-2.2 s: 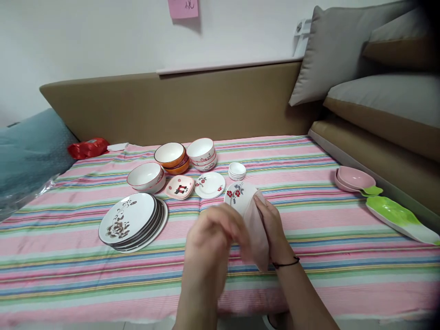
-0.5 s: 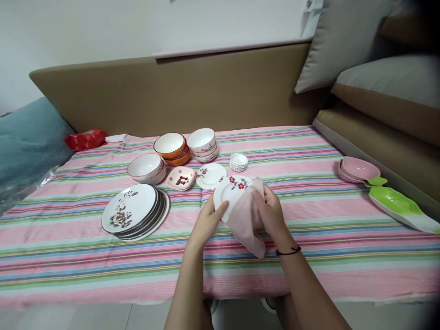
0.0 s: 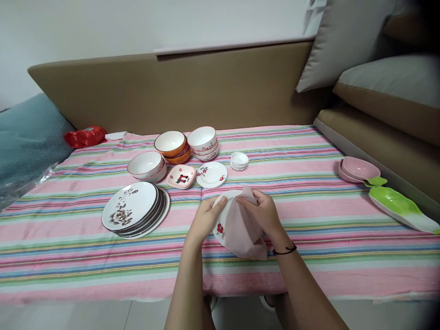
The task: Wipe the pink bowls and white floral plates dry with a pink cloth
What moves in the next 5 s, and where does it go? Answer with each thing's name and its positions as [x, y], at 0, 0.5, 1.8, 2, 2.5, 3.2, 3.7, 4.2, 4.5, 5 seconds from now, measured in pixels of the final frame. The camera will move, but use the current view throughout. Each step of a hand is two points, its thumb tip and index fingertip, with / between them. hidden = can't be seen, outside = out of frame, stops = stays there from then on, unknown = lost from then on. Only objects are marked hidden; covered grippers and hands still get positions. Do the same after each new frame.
white plate with red flowers: [234, 218] [233, 207] [235, 226] [233, 217] [223, 197] [235, 216] [236, 214] [226, 199] [225, 201] [233, 201]
pink cloth: [243, 228] [244, 222] [246, 233] [244, 229] [239, 220] [245, 228] [242, 230] [247, 226] [241, 225] [240, 225]
left hand: [228, 197]/[228, 209] [223, 191]/[226, 198] [234, 200]/[234, 212] [228, 195]/[229, 206] [206, 189]/[213, 187] [228, 194]/[230, 203] [227, 194]/[227, 209] [203, 184]/[215, 192] [203, 185]/[215, 191] [223, 191]/[233, 199]
right hand: [240, 197]/[244, 200] [244, 194]/[245, 193] [236, 202]/[249, 206] [240, 196]/[245, 201] [235, 199]/[235, 191] [241, 196]/[245, 199] [228, 205]/[240, 187] [234, 206]/[243, 181] [225, 212]/[241, 183] [227, 203]/[244, 182]

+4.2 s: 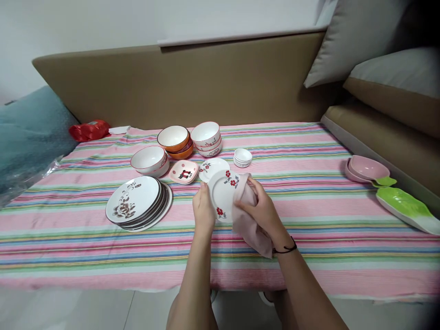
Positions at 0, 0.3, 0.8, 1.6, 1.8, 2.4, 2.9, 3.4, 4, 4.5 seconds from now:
white plate with red flowers: [228, 195] [227, 196] [236, 197] [228, 194] [228, 197] [230, 196] [229, 195] [241, 197] [237, 203] [227, 194]
left hand: [206, 179]/[218, 188] [206, 180]/[217, 187] [226, 186]/[235, 195] [206, 181]/[217, 186] [207, 183]/[219, 191] [212, 184]/[224, 192] [209, 184]/[222, 188] [248, 200]/[243, 190] [230, 190]/[232, 189] [214, 185]/[216, 182]
right hand: [236, 202]/[246, 177] [227, 207]/[243, 179] [229, 199]/[246, 178] [234, 204]/[247, 176] [228, 209]/[245, 176] [227, 207]/[246, 176] [226, 208]/[245, 175] [239, 190]/[247, 183] [250, 186]/[251, 187] [244, 190]/[244, 184]

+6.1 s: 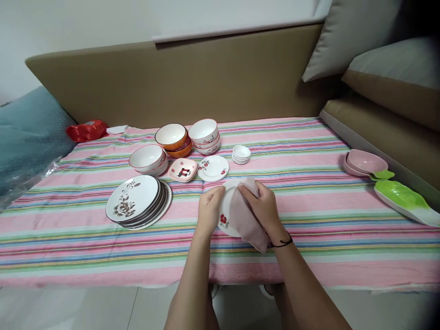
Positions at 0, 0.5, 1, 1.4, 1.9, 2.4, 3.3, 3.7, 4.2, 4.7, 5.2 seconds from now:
white plate with red flowers: [236, 207] [222, 190] [230, 190] [237, 191] [241, 193] [237, 194] [225, 200] [215, 189] [231, 198] stops
pink cloth: [248, 217] [239, 216] [240, 217] [242, 219] [248, 223] [241, 217] [229, 194] [227, 199] [232, 190] [240, 204] [238, 201]
left hand: [224, 186]/[224, 199] [199, 182]/[207, 182] [212, 184]/[220, 186] [227, 186]/[235, 182] [242, 201]/[242, 186] [230, 191]/[232, 184] [198, 180]/[217, 187] [192, 178]/[201, 178] [216, 181]/[219, 195] [208, 179]/[213, 193] [210, 180]/[217, 191]
right hand: [241, 187]/[247, 194] [233, 193]/[234, 187] [224, 201]/[245, 176] [229, 194]/[252, 172] [239, 186]/[253, 178] [247, 183]/[249, 181] [221, 214]/[211, 201] [227, 210]/[223, 200] [220, 215]/[219, 189] [239, 200]/[230, 194] [231, 205]/[222, 191]

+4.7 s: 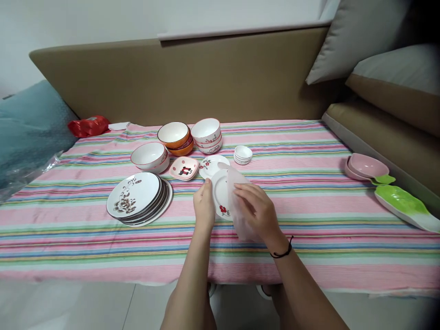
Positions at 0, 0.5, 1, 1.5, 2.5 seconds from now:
pink cloth: [242, 204] [240, 200] [243, 200] [233, 189] [241, 194]
right hand: [240, 200]/[232, 193] [233, 205]/[224, 191] [236, 199]/[230, 179] [232, 207]/[220, 199] [231, 201]/[227, 182]

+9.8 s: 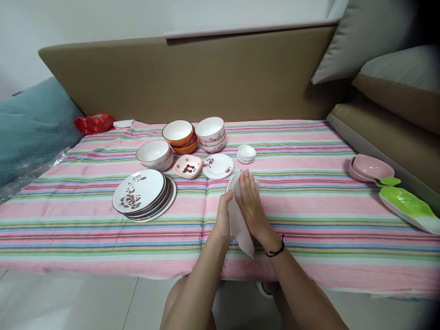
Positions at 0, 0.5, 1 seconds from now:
white plate with red flowers: [239, 195] [244, 204] [230, 192]
pink cloth: [241, 215] [254, 213] [253, 215]
right hand: [237, 196]/[241, 174] [255, 183]/[249, 178] [251, 182]/[250, 197]

